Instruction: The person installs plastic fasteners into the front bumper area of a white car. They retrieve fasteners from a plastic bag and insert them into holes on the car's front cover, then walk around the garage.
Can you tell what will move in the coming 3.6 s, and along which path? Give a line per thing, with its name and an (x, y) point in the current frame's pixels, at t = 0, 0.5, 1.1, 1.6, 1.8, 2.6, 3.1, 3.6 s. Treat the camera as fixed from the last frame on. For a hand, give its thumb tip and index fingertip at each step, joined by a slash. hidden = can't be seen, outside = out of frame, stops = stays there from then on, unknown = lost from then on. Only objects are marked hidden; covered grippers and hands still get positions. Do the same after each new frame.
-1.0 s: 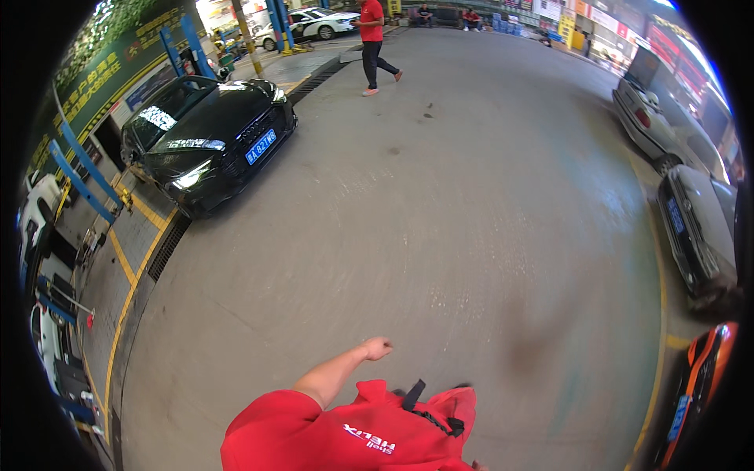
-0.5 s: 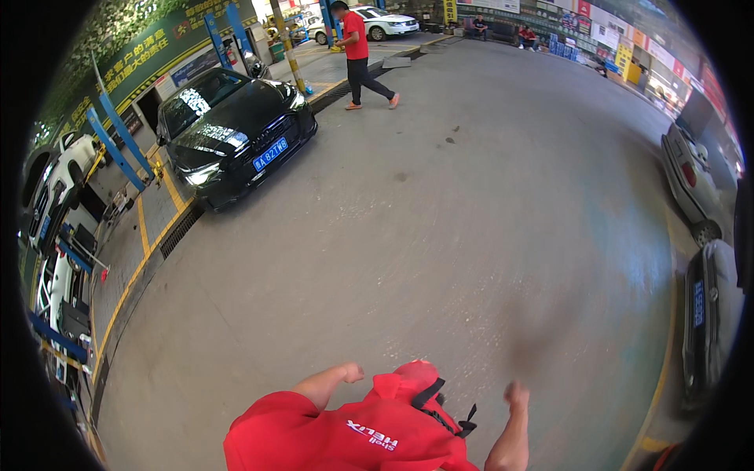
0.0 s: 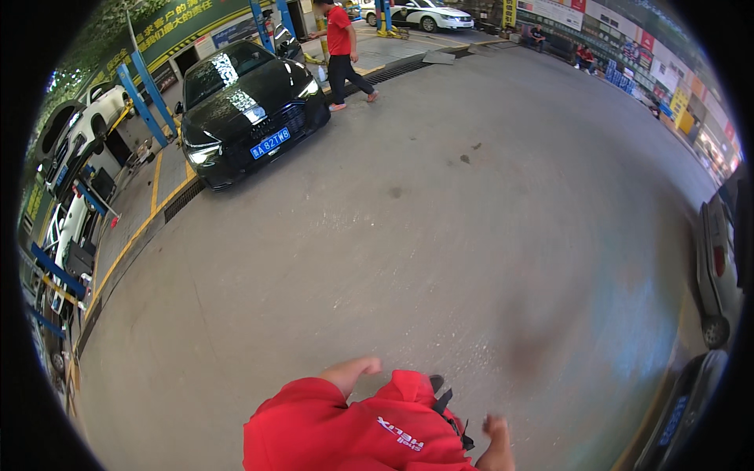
left hand: (374, 375)/(373, 373) (468, 312)/(464, 311) (518, 282)/(513, 285) (574, 195)/(569, 195) (589, 193)/(583, 194) (622, 162)/(619, 163) (624, 172)/(620, 174) (640, 165)/(637, 166)
right hand: (487, 414)/(484, 418) (537, 383)/(535, 385) (602, 257)/(599, 261) (611, 324)/(611, 323) (625, 248)/(624, 252) (644, 259)/(643, 258) (661, 170)/(660, 171) (666, 202)/(667, 203)

